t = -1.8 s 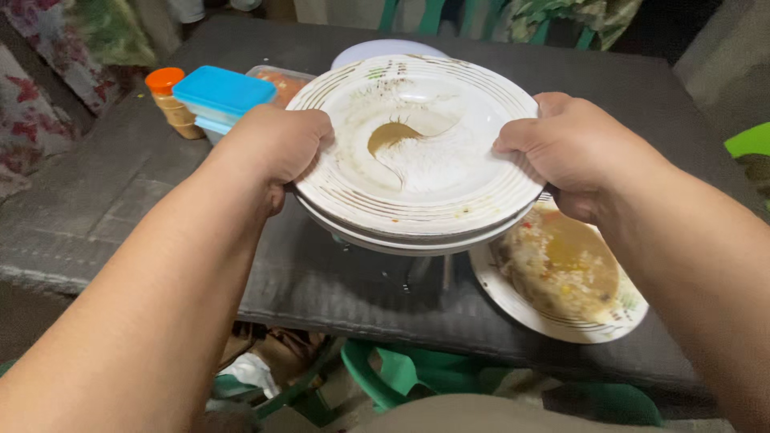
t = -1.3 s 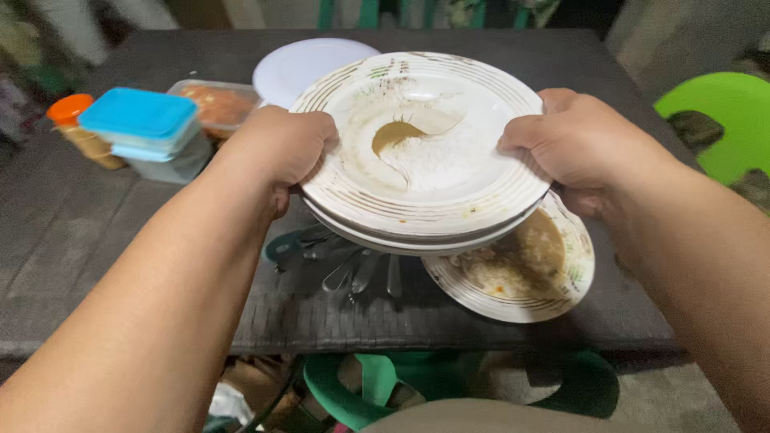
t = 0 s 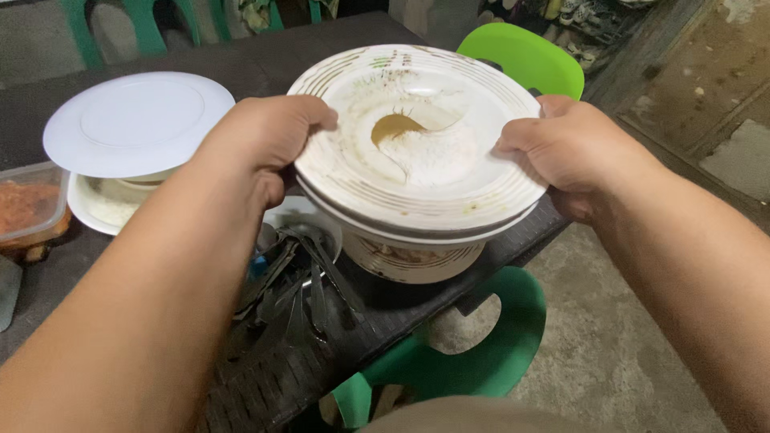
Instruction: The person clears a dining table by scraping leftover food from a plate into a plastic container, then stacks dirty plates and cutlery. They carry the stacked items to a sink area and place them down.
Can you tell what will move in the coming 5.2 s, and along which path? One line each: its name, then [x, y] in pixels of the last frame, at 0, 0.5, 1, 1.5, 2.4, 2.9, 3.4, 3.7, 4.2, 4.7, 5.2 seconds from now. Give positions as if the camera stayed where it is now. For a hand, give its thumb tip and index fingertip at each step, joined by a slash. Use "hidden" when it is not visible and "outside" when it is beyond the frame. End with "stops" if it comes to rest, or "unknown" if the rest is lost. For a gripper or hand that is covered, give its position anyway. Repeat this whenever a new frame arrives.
stack of dirty white plates: [416, 144] [420, 149] [411, 148] [388, 148] [342, 172] [300, 189] [241, 229] [191, 244] [169, 250] [179, 249] [192, 238]
left hand: [332, 112]/[336, 128] [332, 108]/[350, 114] [319, 111]/[338, 115] [291, 114]/[311, 120] [228, 155]/[249, 158] [167, 196]/[196, 190] [81, 246]/[126, 228] [17, 266]/[62, 242] outside/[52, 244] [14, 262]/[60, 239] [41, 248]/[82, 234]
right hand: [500, 140]/[498, 127] [502, 141]/[492, 128] [492, 139]/[482, 127] [471, 134]/[464, 123] [423, 145]/[420, 131] [381, 149]/[376, 132] [320, 182]/[319, 162] [271, 195]/[280, 174] [249, 202]/[256, 180] [260, 202]/[266, 181] [273, 193]/[281, 169]

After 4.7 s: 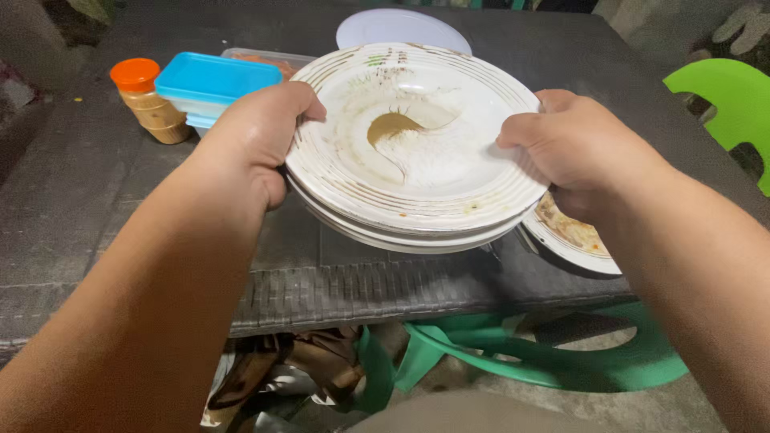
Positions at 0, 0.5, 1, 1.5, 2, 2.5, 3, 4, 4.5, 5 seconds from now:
stack of dirty white plates: [415, 144] [429, 140] [442, 144] [442, 141] [433, 150] [404, 146] [299, 126] outside outside outside
left hand: [321, 103]/[339, 101] [338, 101]/[355, 104] [349, 102]/[367, 105] [352, 98]/[369, 97] [347, 102]/[361, 104] [315, 106]/[326, 108] [197, 101]/[220, 111] outside unknown
right hand: [502, 132]/[497, 120] [517, 129]/[516, 114] [531, 134]/[530, 121] [534, 139]/[531, 125] [518, 149]/[517, 138] [486, 138]/[491, 124] [375, 101]/[385, 84] outside outside outside

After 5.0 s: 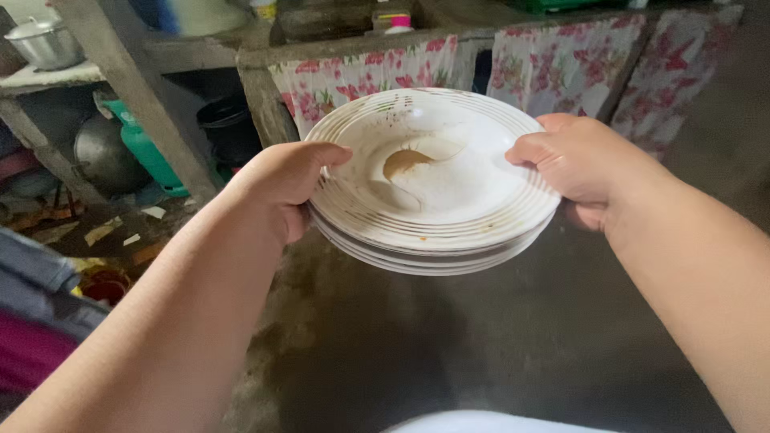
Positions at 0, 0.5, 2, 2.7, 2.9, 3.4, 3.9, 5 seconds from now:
stack of dirty white plates: [431, 176] [399, 90] outside outside [329, 19] [338, 56] [342, 52] [332, 35]
left hand: [342, 148]/[340, 163] [334, 86]/[335, 101] outside [313, 1]/[317, 11] [312, 23]/[314, 33] [321, 57]/[322, 67] [327, 61]/[328, 71] [380, 17]/[374, 19]
right hand: [511, 152]/[505, 150] [463, 82]/[459, 88] outside [364, 9]/[363, 12] [356, 30]/[357, 32] [367, 70]/[367, 73] [365, 55]/[366, 62] [417, 13]/[419, 20]

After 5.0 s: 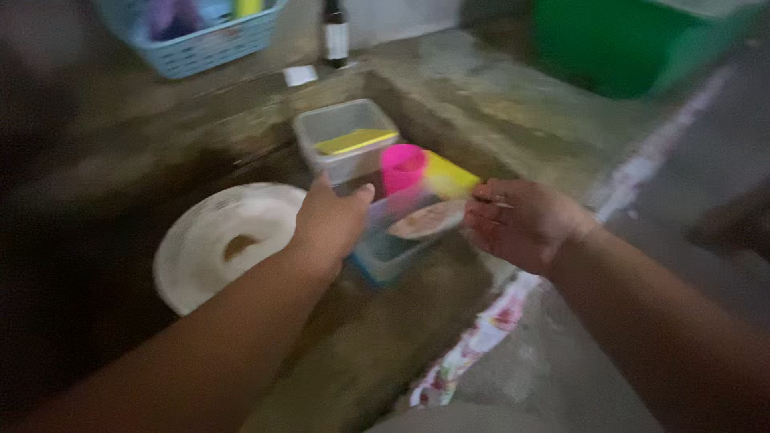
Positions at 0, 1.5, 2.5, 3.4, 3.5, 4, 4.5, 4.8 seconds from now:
left hand: [369, 189]/[334, 169] [587, 249]/[554, 235] outside unknown
right hand: [486, 185]/[481, 190] [757, 311]/[753, 325] outside unknown

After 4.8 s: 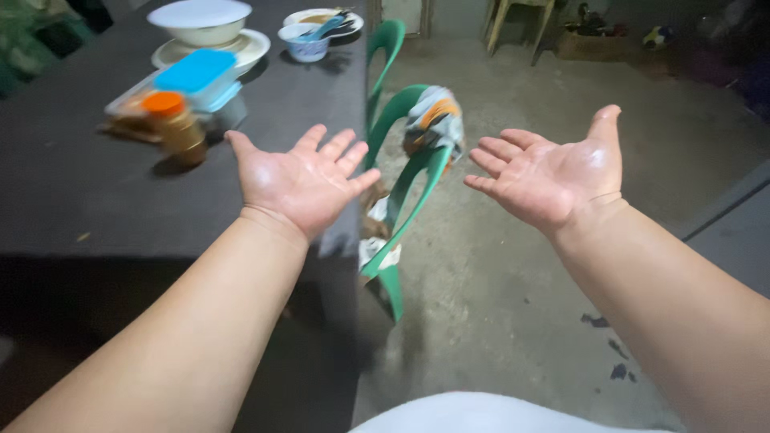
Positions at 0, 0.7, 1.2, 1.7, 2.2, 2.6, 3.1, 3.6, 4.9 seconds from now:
small white bowl of cutlery: [307, 41] [307, 41] [307, 41] [307, 41] [307, 41] [307, 41] [307, 41] [323, 13] outside
left hand: [222, 131]/[326, 125] [403, 121]/[447, 101] [451, 111]/[502, 81] [439, 64]/[475, 43] [415, 13]/[437, 19] outside [246, 46]/[248, 62] [250, 71]/[270, 95] outside/[253, 14]
right hand: [622, 106]/[498, 138] [706, 81]/[606, 95] [685, 66]/[608, 78] [611, 34]/[558, 60] [538, 7]/[492, 29] outside/[411, 11] [326, 11]/[330, 47] [305, 29]/[304, 59] [293, 9]/[287, 34]

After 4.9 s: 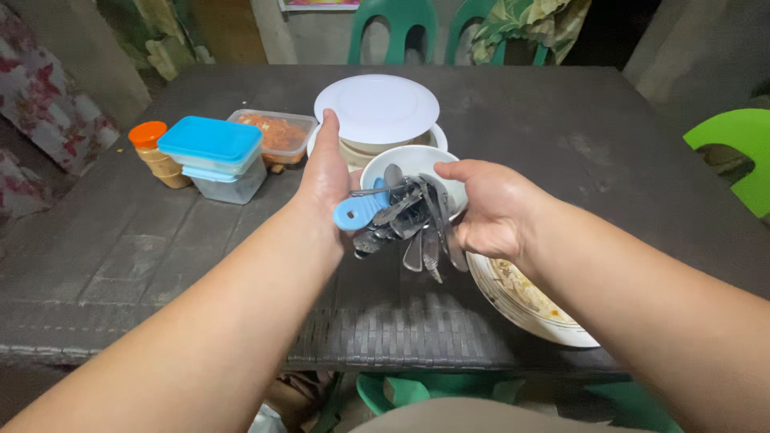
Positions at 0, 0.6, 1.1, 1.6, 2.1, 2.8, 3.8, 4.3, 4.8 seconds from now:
small white bowl of cutlery: [411, 192] [399, 181] [317, 178] [144, 191] outside outside outside outside outside
left hand: [326, 110]/[394, 136] [290, 112]/[368, 128] [182, 139]/[232, 160] outside outside unknown
right hand: [445, 168]/[421, 182] [449, 165]/[420, 183] [331, 173]/[282, 172] [92, 191]/[57, 210] outside outside unknown

